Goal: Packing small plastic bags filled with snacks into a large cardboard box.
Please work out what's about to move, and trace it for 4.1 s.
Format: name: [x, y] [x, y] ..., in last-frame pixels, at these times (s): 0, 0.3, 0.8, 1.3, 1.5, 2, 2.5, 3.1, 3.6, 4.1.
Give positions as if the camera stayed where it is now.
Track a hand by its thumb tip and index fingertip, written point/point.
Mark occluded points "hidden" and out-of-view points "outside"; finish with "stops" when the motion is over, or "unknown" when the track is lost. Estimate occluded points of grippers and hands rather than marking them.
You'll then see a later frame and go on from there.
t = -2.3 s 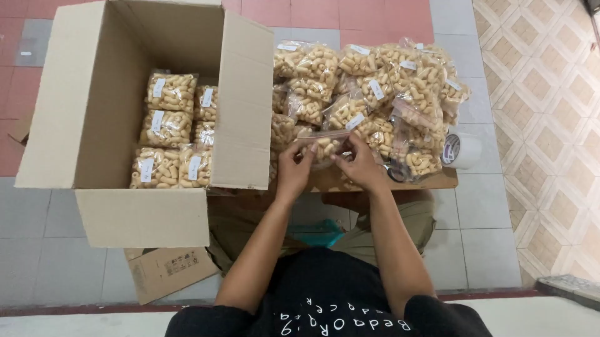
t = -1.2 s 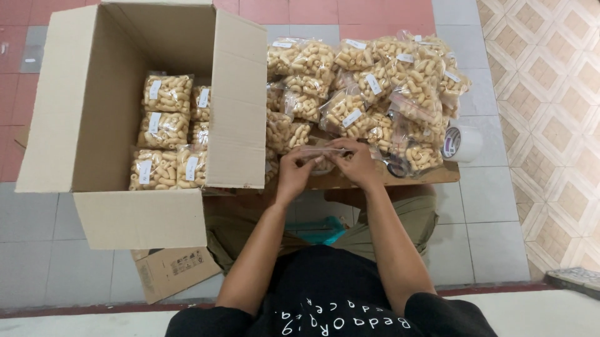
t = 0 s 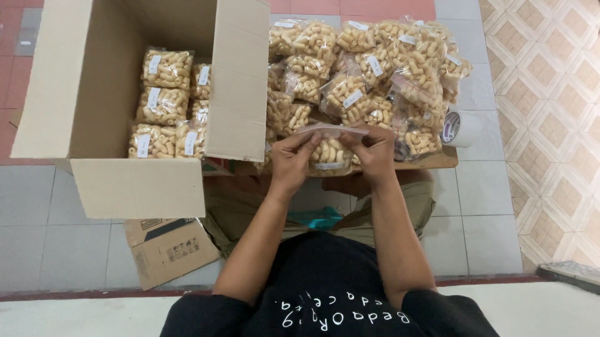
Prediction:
clear snack bag with white label: [329, 153] [335, 150] [341, 160] [335, 160] [334, 159] [335, 158] [332, 158] stops
left hand: [320, 135]/[322, 130] [341, 166]/[330, 138] [340, 170]/[326, 131] [328, 161]/[307, 124] [327, 159]/[304, 122] [342, 181]/[327, 136] [337, 175]/[320, 154] [332, 158]/[313, 147] [328, 156]/[313, 154] [339, 168]/[323, 143]
right hand: [339, 134]/[342, 133] [350, 129]/[352, 127] [333, 165]/[335, 151] [332, 171]/[338, 138] [337, 176]/[352, 128] [334, 173]/[364, 124] [342, 156]/[343, 131] [329, 151]/[333, 127] [359, 145]/[347, 160] [358, 141]/[343, 133]

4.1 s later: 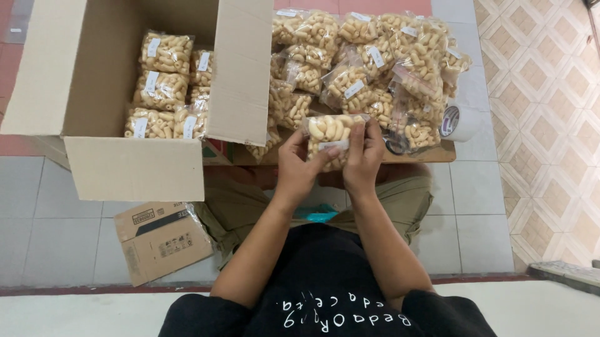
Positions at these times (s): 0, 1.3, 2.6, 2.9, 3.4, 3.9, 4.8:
left hand: [342, 151]/[327, 127] [341, 160]/[319, 115] [331, 146]/[321, 120] [334, 147]/[323, 128] [332, 139]/[323, 128] [331, 138]/[320, 126] [322, 133]/[320, 125]
right hand: [362, 125]/[346, 118] [339, 136]/[348, 118] [354, 131]/[348, 130] [354, 147]/[358, 114] [345, 134]/[349, 119] [337, 135]/[339, 118] [339, 142]/[345, 116]

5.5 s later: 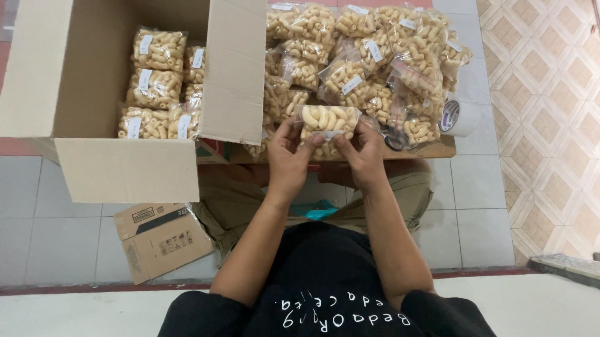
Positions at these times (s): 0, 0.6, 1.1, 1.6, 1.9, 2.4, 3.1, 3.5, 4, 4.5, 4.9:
left hand: [326, 136]/[312, 114] [335, 139]/[322, 118] [328, 139]/[316, 127] [339, 149]/[319, 118] [335, 145]/[322, 125] [330, 138]/[319, 124] [327, 136]/[311, 123] [324, 132]/[319, 116] [337, 146]/[320, 118] [328, 138]/[316, 120] [336, 149]/[317, 118]
right hand: [329, 135]/[330, 128] [344, 130]/[342, 120] [337, 135]/[338, 120] [339, 135]/[348, 114] [349, 133]/[352, 114] [334, 139]/[342, 124] [338, 135]/[344, 121] [341, 137]/[346, 117] [329, 142]/[345, 116] [339, 134]/[342, 122] [346, 133]/[347, 113]

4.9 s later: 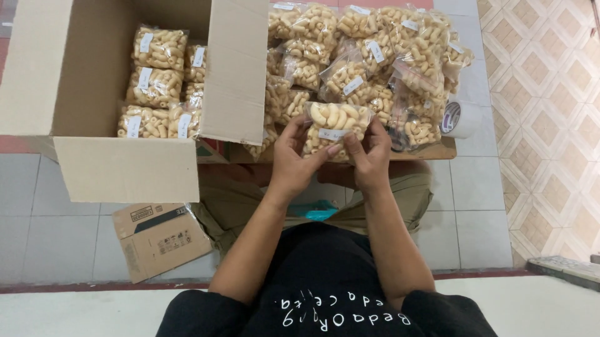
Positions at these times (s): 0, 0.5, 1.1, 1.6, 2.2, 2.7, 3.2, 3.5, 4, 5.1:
clear snack bag with white label: [336, 130] [332, 131] [332, 130] [330, 121] [326, 87] [277, 63] [199, 38] [145, 23] [168, 59] [191, 86]
left hand: [337, 150]/[318, 118] [329, 139]/[316, 124] [319, 132]/[317, 119] [316, 124]/[309, 120] [312, 97]/[297, 85] [275, 87]/[219, 48] [181, 77]/[115, 29] [150, 78]/[132, 64] [173, 109]/[167, 128] [166, 108]/[169, 133]
right hand: [348, 133]/[348, 114] [345, 132]/[345, 117] [344, 129]/[348, 111] [342, 119]/[343, 110] [338, 86]/[345, 73] [299, 48]/[311, 39] [222, 22]/[237, 24] [163, 11]/[176, 4] [160, 53]/[156, 29] [209, 91]/[193, 71]

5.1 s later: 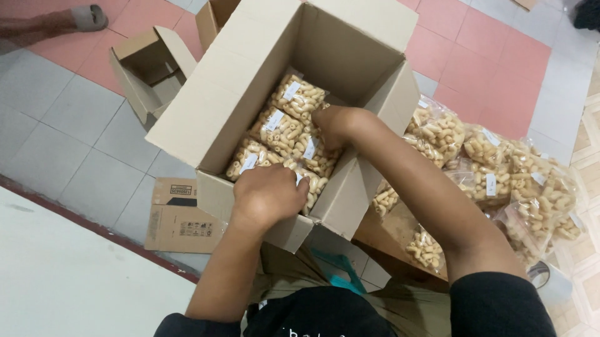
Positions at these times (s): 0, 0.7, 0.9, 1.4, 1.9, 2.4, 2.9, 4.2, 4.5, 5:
clear zip bag of snacks: [385, 198] [385, 198] [385, 198] [385, 198] [385, 198] [385, 198] [385, 198] [401, 214] [401, 234] [407, 241]
left hand: [304, 184]/[286, 194] [302, 191]/[289, 193] [302, 190]/[289, 196] [303, 188]/[289, 195] [311, 175]/[314, 157] [425, 253]/[436, 230] [437, 251]/[420, 209] [413, 254]/[396, 226] [421, 253]/[392, 222] [415, 266]/[410, 227]
right hand: [326, 158]/[318, 131] [322, 144]/[319, 140] [322, 143]/[315, 145] [312, 142]/[312, 141] [351, 139]/[350, 141] [466, 199]/[458, 201] [453, 216]/[447, 215] [401, 230]/[439, 219] [405, 268]/[416, 245] [432, 268]/[425, 255]

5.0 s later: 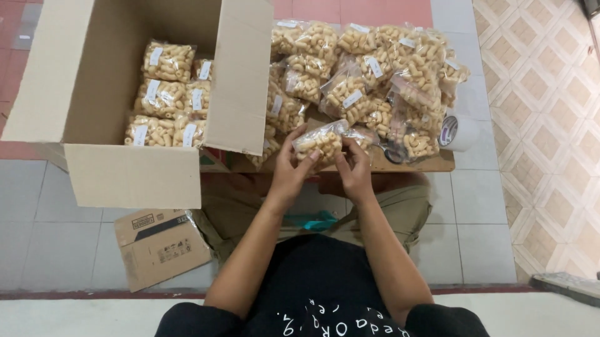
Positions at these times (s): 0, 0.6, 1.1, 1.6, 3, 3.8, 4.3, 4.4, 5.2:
clear zip bag of snacks: [320, 144] [332, 144] [333, 137] [334, 139] [332, 154] [333, 164] stops
left hand: [318, 153]/[305, 124] [336, 153]/[323, 133] [326, 141]/[327, 137] [338, 152]/[331, 136] [331, 148]/[329, 149] [331, 149]/[333, 142] [323, 148]/[327, 140] [319, 145]/[324, 139] [317, 145]/[321, 143]
right hand: [337, 150]/[330, 144] [340, 149]/[345, 132] [342, 131]/[339, 135] [338, 133]/[340, 136] [346, 141]/[344, 141] [347, 147]/[350, 140] [355, 143]/[355, 140] [356, 143]/[355, 141] [361, 141]/[364, 141]

